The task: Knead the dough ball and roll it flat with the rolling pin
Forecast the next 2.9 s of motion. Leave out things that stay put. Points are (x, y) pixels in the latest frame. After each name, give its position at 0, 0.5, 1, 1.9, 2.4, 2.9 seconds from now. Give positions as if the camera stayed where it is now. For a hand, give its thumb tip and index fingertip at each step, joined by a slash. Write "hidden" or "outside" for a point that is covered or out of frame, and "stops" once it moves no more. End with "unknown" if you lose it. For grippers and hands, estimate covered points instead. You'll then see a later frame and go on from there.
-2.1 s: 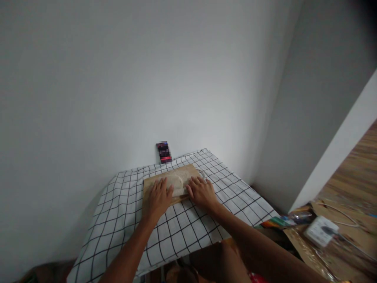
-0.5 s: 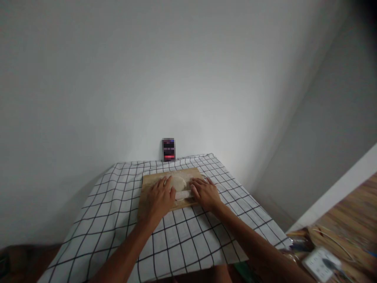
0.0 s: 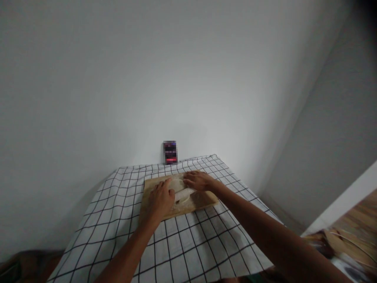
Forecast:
pale rolling pin: (181, 195) (183, 195) (185, 204) (184, 204) (179, 190) (182, 187)
left hand: (169, 189)/(170, 180) (168, 189)/(170, 178) (172, 197)/(174, 190) (178, 187)/(179, 183) unknown
right hand: (184, 181)/(183, 180) (193, 182)/(190, 181) (194, 195)/(197, 193) (188, 207)/(199, 198) (185, 181)/(196, 183) (191, 174)/(194, 179)

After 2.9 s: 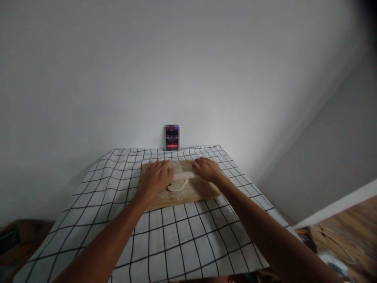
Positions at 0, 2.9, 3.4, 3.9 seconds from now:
pale rolling pin: (182, 175) (183, 188) (179, 186) (177, 172)
left hand: (169, 169)/(171, 163) (170, 181)/(166, 171) (168, 181)/(169, 172) (164, 165)/(165, 161)
right hand: (193, 162)/(195, 168) (197, 178)/(195, 179) (192, 172)/(196, 182) (189, 159)/(189, 163)

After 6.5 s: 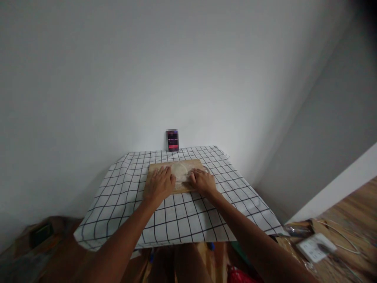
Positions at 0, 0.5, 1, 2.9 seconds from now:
pale rolling pin: (181, 178) (180, 174) (179, 170) (175, 169)
left hand: (172, 176)/(171, 169) (173, 167)/(173, 168) (172, 162)/(171, 163) (167, 160)/(166, 163)
right hand: (192, 173)/(192, 176) (191, 165)/(191, 168) unknown

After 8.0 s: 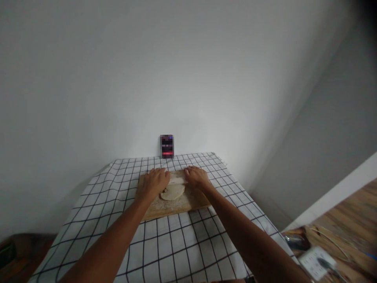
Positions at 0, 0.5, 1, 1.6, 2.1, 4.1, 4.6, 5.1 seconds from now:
pale rolling pin: (176, 181) (177, 188) (177, 183) (178, 189) (177, 185) (177, 192) (176, 180) (173, 175)
right hand: (187, 170)/(186, 174) (189, 181)/(188, 185) (187, 173)/(187, 176) (188, 181)/(187, 184) (188, 175)/(187, 179) (187, 182)/(188, 185) (180, 164)/(185, 172) (180, 158)/(185, 164)

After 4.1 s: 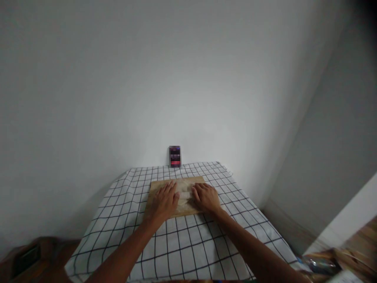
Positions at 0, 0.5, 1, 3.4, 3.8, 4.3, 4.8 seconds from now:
pale rolling pin: (184, 195) (183, 185) (181, 181) (185, 209) (184, 202) (181, 189) (182, 186)
right hand: (193, 186)/(194, 189) (186, 170)/(191, 178) (187, 165)/(191, 171) (191, 201)/(196, 199) (191, 201)/(194, 196) (191, 180)/(190, 182) (189, 176)/(188, 178)

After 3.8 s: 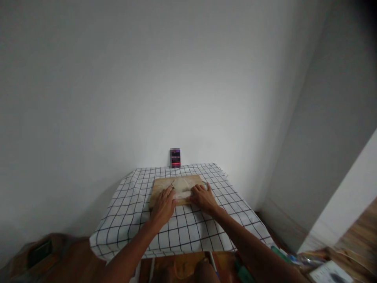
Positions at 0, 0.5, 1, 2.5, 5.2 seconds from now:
pale rolling pin: (183, 195) (180, 186) stops
left hand: (175, 198)/(176, 192) (175, 182)/(173, 177) unknown
right hand: (189, 194)/(192, 191) (189, 178)/(189, 181) (188, 175)/(187, 177) (190, 180)/(189, 184) (188, 177)/(188, 179)

